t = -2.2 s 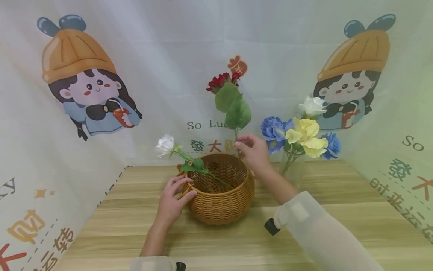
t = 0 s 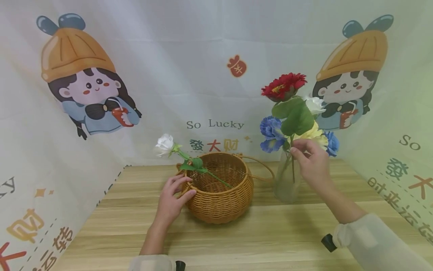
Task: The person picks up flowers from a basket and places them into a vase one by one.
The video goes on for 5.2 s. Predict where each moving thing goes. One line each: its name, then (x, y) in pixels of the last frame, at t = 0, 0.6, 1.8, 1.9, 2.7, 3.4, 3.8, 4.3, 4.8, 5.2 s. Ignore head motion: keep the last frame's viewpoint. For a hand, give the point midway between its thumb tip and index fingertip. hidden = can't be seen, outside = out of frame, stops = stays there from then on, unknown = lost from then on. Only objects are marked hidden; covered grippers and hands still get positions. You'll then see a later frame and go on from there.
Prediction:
red flower with green leaves: (291, 105) (292, 94) (307, 90) (306, 92) (315, 94) (322, 104) (321, 108) (299, 120) (293, 122) (294, 123)
right hand: (281, 145) (286, 133) (287, 130) (287, 131) (290, 134) (290, 137) (288, 140) (286, 142) (283, 148) (275, 153)

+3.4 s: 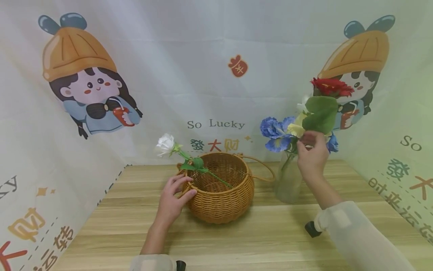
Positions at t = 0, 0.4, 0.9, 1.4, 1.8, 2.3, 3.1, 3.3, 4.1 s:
red flower with green leaves: (323, 104) (322, 108) (300, 120) (294, 122) stops
right hand: (291, 137) (289, 140) (287, 142) (283, 148) (275, 153) (259, 158) (248, 159) (243, 155) (218, 151)

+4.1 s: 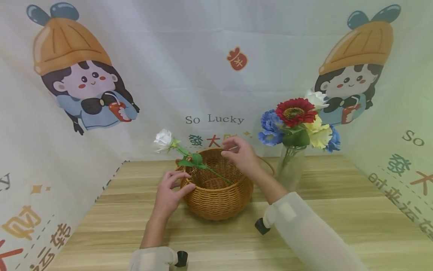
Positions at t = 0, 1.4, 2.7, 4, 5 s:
white rose with leafy stem: (187, 155) (189, 155) (194, 150) (209, 126) (229, 107)
right hand: (217, 147) (205, 169) (207, 169) (210, 156) (221, 145)

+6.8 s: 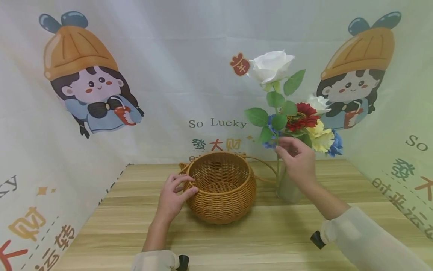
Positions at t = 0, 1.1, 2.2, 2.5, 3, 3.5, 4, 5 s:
white rose with leafy stem: (275, 100) (333, 80) (348, 94) (342, 97) (341, 97) (337, 93) (331, 103) (327, 111)
right hand: (268, 143) (299, 124) (301, 130) (299, 133) (299, 134) (298, 133) (295, 135) (292, 147)

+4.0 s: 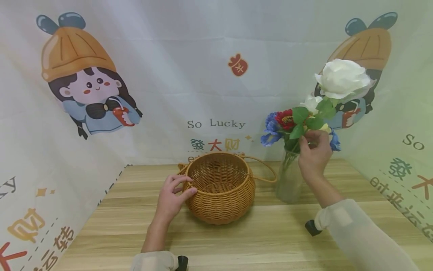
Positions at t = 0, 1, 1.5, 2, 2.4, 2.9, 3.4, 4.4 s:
white rose with leafy stem: (329, 103) (325, 111) (325, 111) (326, 114) (325, 114) (323, 111) (323, 110) (322, 116)
right hand: (294, 135) (290, 147) (290, 147) (289, 148) (288, 146) (288, 146) (287, 146) (287, 152)

